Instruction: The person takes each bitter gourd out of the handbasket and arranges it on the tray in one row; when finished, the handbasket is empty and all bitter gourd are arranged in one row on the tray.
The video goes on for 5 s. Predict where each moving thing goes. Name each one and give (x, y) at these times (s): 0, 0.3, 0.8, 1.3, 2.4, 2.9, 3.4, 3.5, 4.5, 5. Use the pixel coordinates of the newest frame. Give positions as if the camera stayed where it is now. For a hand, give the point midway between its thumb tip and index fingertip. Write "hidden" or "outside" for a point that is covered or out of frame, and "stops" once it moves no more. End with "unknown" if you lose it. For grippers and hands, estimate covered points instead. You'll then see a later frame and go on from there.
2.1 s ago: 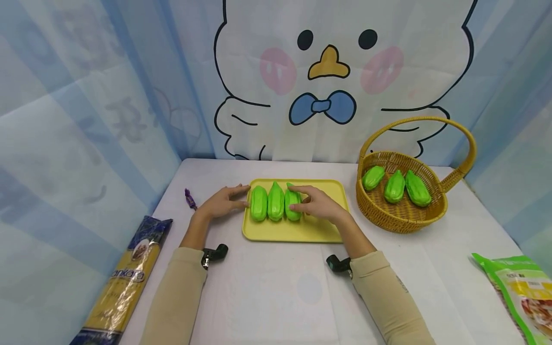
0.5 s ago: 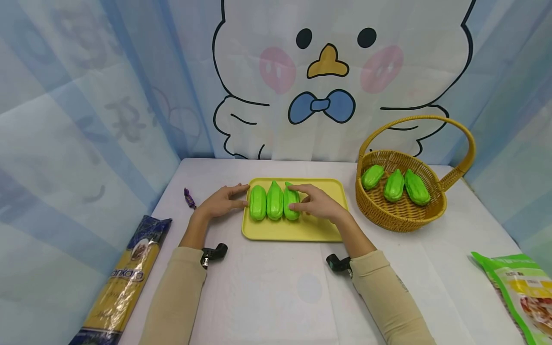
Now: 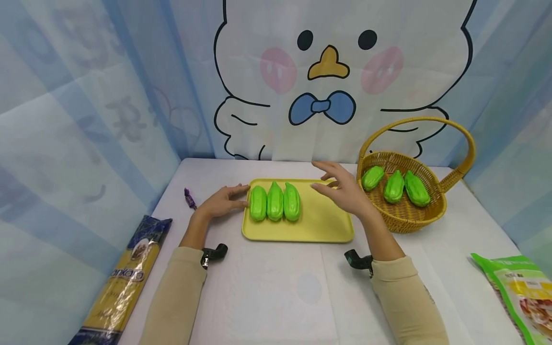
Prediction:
green bitter gourd: (395, 188) (395, 188) (395, 188) (395, 188) (392, 188) (392, 185) (394, 177) (393, 175) (385, 166) (372, 169)
right hand: (313, 174) (331, 173) (363, 163) (386, 164) (387, 178) (386, 181) (389, 170) (388, 168) (379, 168) (367, 171)

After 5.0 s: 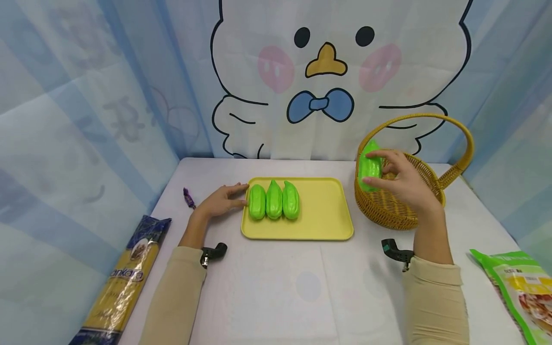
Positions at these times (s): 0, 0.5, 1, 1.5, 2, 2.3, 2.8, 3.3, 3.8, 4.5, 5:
green bitter gourd: (370, 167) (344, 175) (327, 181) (314, 191) (310, 197) (310, 199) stops
right hand: (365, 169) (341, 177) (325, 181) (311, 191) (306, 195) (306, 197) (303, 200) (303, 199) (304, 198) (315, 185) (345, 171)

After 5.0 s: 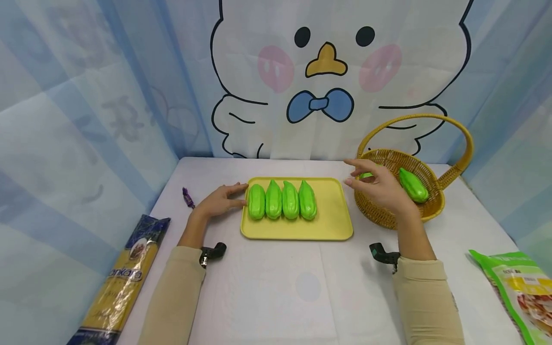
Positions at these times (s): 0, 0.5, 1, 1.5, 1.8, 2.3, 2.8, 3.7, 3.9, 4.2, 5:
green bitter gourd: (413, 186) (413, 186) (413, 186) (413, 186) (409, 182) (407, 186) (403, 187) (397, 175) (394, 172) (391, 171) (365, 178)
right hand: (345, 171) (375, 165) (390, 168) (393, 172) (397, 176) (398, 179) (395, 182) (388, 170) (386, 167) (383, 166) (361, 177)

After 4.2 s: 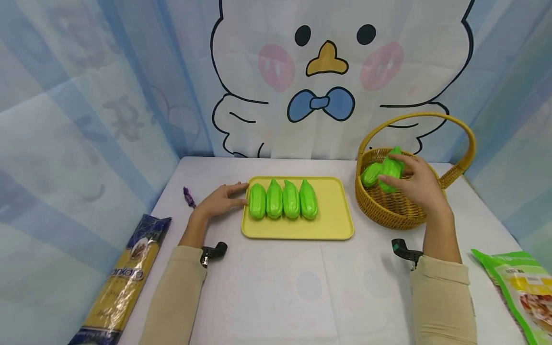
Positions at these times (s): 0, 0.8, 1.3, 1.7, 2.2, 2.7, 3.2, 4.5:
green bitter gourd: (392, 171) (366, 177) (342, 185) (331, 186) (325, 191) (327, 195) (325, 200) (324, 200)
right hand: (385, 165) (362, 176) (341, 184) (328, 186) (321, 191) (322, 194) stops

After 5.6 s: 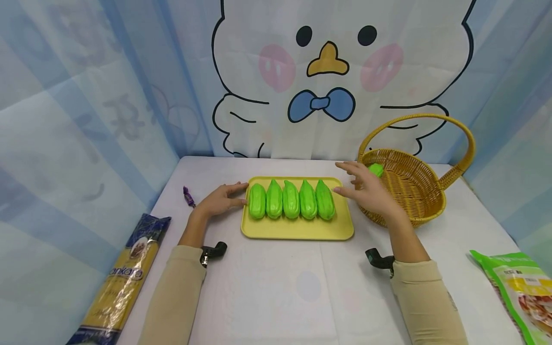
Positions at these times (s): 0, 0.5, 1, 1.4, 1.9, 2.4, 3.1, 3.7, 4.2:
right hand: (336, 176) (357, 168) (370, 167) (373, 164) (369, 164) (369, 167) (368, 171) (371, 170) (376, 166)

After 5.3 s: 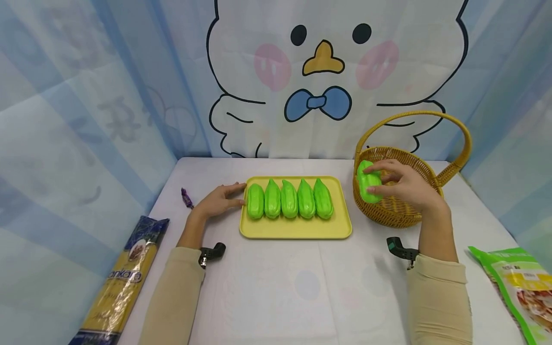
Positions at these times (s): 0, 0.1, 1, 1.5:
green bitter gourd: (369, 181) (367, 184) (342, 190) (339, 194)
right hand: (367, 181) (365, 184) (337, 187) (334, 190)

